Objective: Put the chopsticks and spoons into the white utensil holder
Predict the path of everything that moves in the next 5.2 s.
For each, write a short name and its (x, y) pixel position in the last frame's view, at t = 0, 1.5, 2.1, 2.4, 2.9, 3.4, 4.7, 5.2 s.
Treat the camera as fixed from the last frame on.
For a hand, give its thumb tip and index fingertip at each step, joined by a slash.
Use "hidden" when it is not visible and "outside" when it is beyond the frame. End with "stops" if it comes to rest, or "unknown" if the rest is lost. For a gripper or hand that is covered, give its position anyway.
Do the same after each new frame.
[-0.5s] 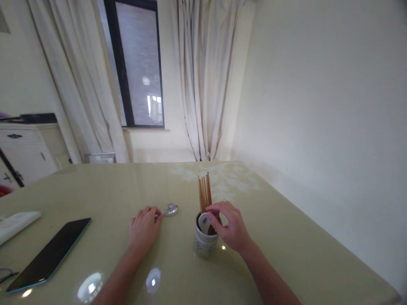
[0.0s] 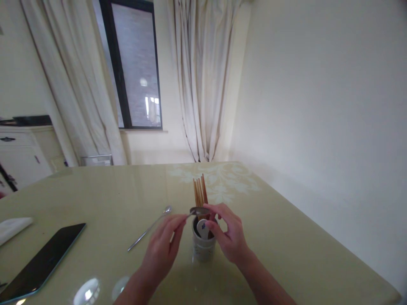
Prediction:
white utensil holder: (204, 243) (204, 243) (204, 243) (204, 243) (204, 243) (204, 243) (233, 198) (237, 200)
bunch of wooden chopsticks: (201, 197) (201, 197) (201, 197) (201, 197) (201, 197) (201, 197) (241, 180) (246, 181)
white ceramic spoon: (203, 230) (203, 230) (203, 230) (203, 230) (203, 230) (203, 230) (230, 190) (233, 190)
metal spoon with oval bowl: (193, 213) (207, 209) (194, 214) (194, 214) (194, 214) (194, 214) (231, 181) (237, 182)
long thin metal spoon: (149, 229) (175, 205) (205, 218) (221, 221) (229, 210) (216, 206) (245, 183) (250, 185)
left hand: (180, 225)/(185, 218) (170, 212)/(173, 211) (183, 233)/(193, 224) (188, 233)/(196, 221) (191, 228)/(196, 218) (193, 228)/(196, 217) (185, 217)/(186, 221) (189, 224)/(187, 232)
right hand: (208, 219)/(203, 209) (212, 205)/(216, 197) (207, 220)/(203, 207) (236, 200)/(231, 201) (240, 187)/(232, 188) (217, 206)/(216, 201) (227, 198)/(237, 191) (230, 197)/(250, 188)

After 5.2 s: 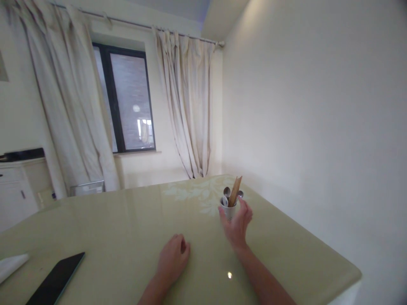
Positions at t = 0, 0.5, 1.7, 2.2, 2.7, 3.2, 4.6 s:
white utensil holder: (230, 212) (229, 214) (229, 211) (212, 218) (182, 259) (181, 259) (194, 241)
bunch of wooden chopsticks: (235, 192) (238, 195) (238, 194) (215, 195) (178, 222) (181, 222) (163, 262)
white ceramic spoon: (225, 202) (227, 202) (227, 202) (208, 207) (177, 248) (177, 247) (190, 228)
metal spoon with oval bowl: (227, 194) (231, 195) (231, 195) (209, 198) (169, 235) (169, 235) (182, 220)
long thin metal spoon: (240, 196) (240, 201) (240, 202) (222, 198) (187, 220) (190, 222) (191, 214)
left hand: (187, 242)/(185, 251) (192, 256)/(197, 248) (176, 234)/(179, 234) (177, 225)/(177, 225) (164, 204)/(176, 206) (186, 205)/(186, 209) (165, 225)/(164, 228)
right hand: (221, 208)/(238, 198) (167, 272)/(165, 254) (220, 204)/(238, 204) (206, 216)/(215, 206) (183, 269)/(180, 236) (184, 266)/(180, 233) (191, 248)/(189, 224)

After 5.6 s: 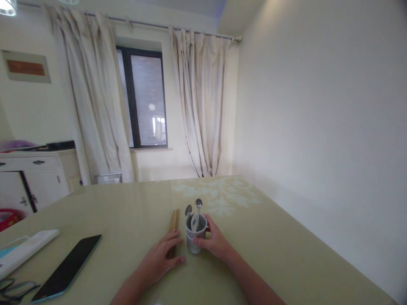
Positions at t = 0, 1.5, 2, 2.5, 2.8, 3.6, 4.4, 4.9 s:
white utensil holder: (196, 236) (193, 246) (193, 248) (193, 247) (193, 247) (194, 246) (195, 243) (195, 242)
white ceramic spoon: (195, 223) (191, 236) (192, 233) (193, 233) (194, 232) (194, 232) (145, 223) (160, 226)
metal spoon with oval bowl: (188, 213) (184, 219) (185, 214) (152, 235) (159, 241) (167, 224) (162, 230) (162, 230)
long thin metal spoon: (198, 210) (196, 220) (193, 216) (146, 243) (154, 243) (164, 226) (157, 239) (157, 239)
left hand: (183, 259)/(184, 240) (197, 212)/(199, 213) (191, 195)/(195, 201) (160, 207)/(158, 210) (170, 209)/(166, 215) (172, 218)/(174, 217) (149, 209)/(147, 214) (159, 222)/(159, 223)
right hand: (192, 242)/(196, 219) (190, 260)/(190, 220) (191, 257)/(191, 222) (192, 258)/(190, 222) (192, 258)/(191, 222) (191, 260)/(193, 217) (192, 255)/(192, 224) (193, 254)/(192, 223)

